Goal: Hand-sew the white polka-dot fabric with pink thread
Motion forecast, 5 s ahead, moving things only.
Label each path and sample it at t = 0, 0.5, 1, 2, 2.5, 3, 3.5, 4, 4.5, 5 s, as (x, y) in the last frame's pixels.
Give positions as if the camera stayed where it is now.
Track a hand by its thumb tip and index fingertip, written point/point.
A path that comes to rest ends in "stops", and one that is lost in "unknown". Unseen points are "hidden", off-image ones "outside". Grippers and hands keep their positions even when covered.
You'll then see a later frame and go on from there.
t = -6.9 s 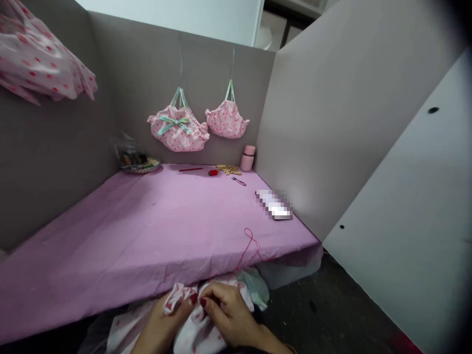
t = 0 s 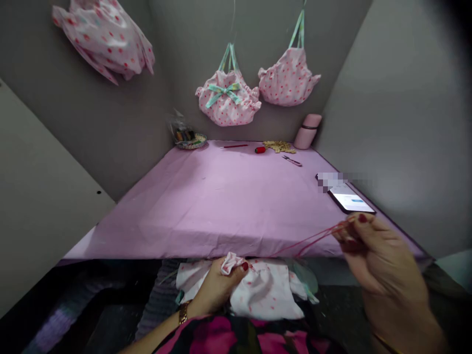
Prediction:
white polka-dot fabric: (257, 290) (255, 290) (256, 292) (254, 291) (252, 292) (248, 294) (248, 295) (248, 295) (247, 296) (252, 296)
needle with pink thread: (319, 237) (348, 230) (328, 230) (298, 231) stops
left hand: (247, 265)/(244, 273) (249, 265)/(244, 273) (248, 264)/(245, 273) (244, 262)/(239, 269) (246, 261)/(239, 269) (244, 263)/(239, 271) (245, 264)/(241, 271) (245, 264)/(241, 271) (246, 266)/(244, 271) (248, 271)/(253, 273)
right hand: (351, 219)/(353, 223) (406, 201)/(418, 216) unknown

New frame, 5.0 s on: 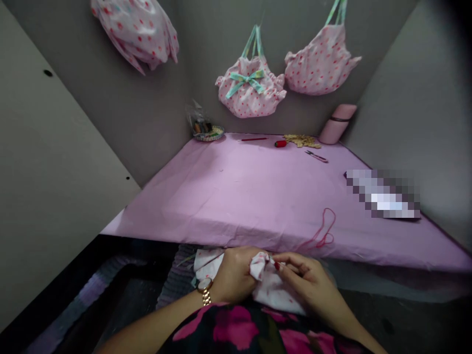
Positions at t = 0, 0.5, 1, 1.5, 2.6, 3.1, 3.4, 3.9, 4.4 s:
left hand: (268, 264)/(273, 267) (267, 259)/(276, 261) (269, 262)/(273, 258) (268, 261)/(275, 260) (267, 256)/(259, 260) (269, 256)/(265, 261) stops
right hand: (276, 265)/(266, 263) (279, 261)/(271, 253) (276, 259)/(269, 249) (276, 261)/(269, 253) (276, 264)/(267, 262) stops

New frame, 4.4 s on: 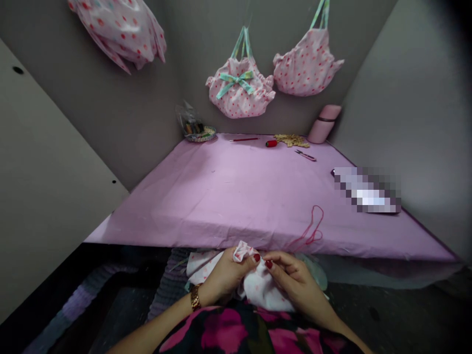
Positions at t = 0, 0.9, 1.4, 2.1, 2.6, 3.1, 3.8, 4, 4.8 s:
white polka-dot fabric: (259, 285) (261, 288) (271, 281) (261, 286) (267, 282) (268, 282) (262, 284) stops
needle with pink thread: (313, 229) (318, 230) (306, 233) (314, 237) (319, 241) (382, 249) (325, 248) stops
right hand: (267, 263)/(259, 260) (266, 260)/(256, 261) (375, 212)/(375, 217) (263, 256)/(259, 258) (358, 226)/(358, 231) (394, 234)/(391, 225) (274, 258)/(270, 257) (282, 258)/(276, 264) (272, 266)/(259, 263)

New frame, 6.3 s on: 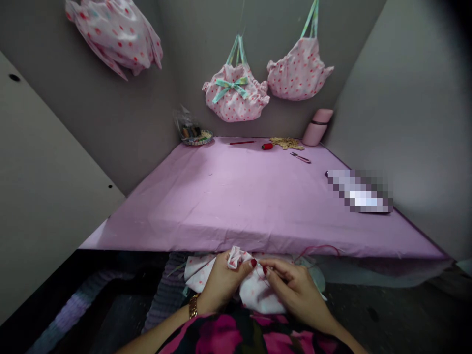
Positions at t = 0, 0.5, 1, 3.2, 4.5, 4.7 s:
needle with pink thread: (317, 248) (316, 248) (316, 247) (273, 272) (351, 229) (330, 226)
right hand: (266, 269)/(255, 267) (265, 269)/(255, 266) (265, 269)/(255, 267) (315, 224)/(310, 220) (383, 200)/(388, 195) (297, 237)/(292, 236)

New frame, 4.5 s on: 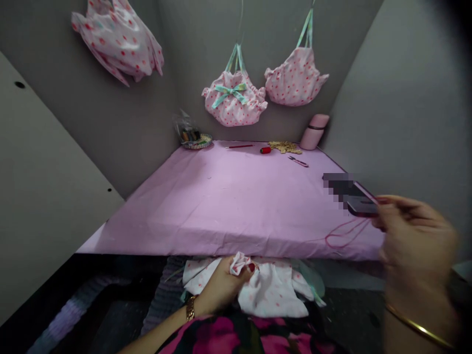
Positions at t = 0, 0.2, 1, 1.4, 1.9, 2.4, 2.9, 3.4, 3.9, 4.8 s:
white polka-dot fabric: (262, 288) (260, 288) (256, 289) (253, 292) (253, 293) (252, 293) (253, 292) (253, 292) (252, 292) (250, 294)
needle with pink thread: (347, 232) (327, 230) (325, 233) (324, 233) (324, 233) (323, 234) stops
left hand: (255, 266)/(250, 276) (256, 265)/(252, 274) (251, 260)/(244, 271) (250, 261)/(244, 271) (251, 261)/(245, 272) (251, 263)/(245, 273) (252, 263)/(245, 271) (252, 262)/(245, 272) (252, 261)/(242, 271) (254, 265)/(248, 273)
right hand: (377, 204)/(381, 199) (294, 241)/(290, 240) (273, 262)/(270, 269) (265, 274)/(253, 274) (262, 274)/(249, 269) (261, 275)/(252, 262) (262, 272)/(252, 271) (263, 272)/(254, 268) (261, 274)/(251, 270) (261, 268)/(256, 268)

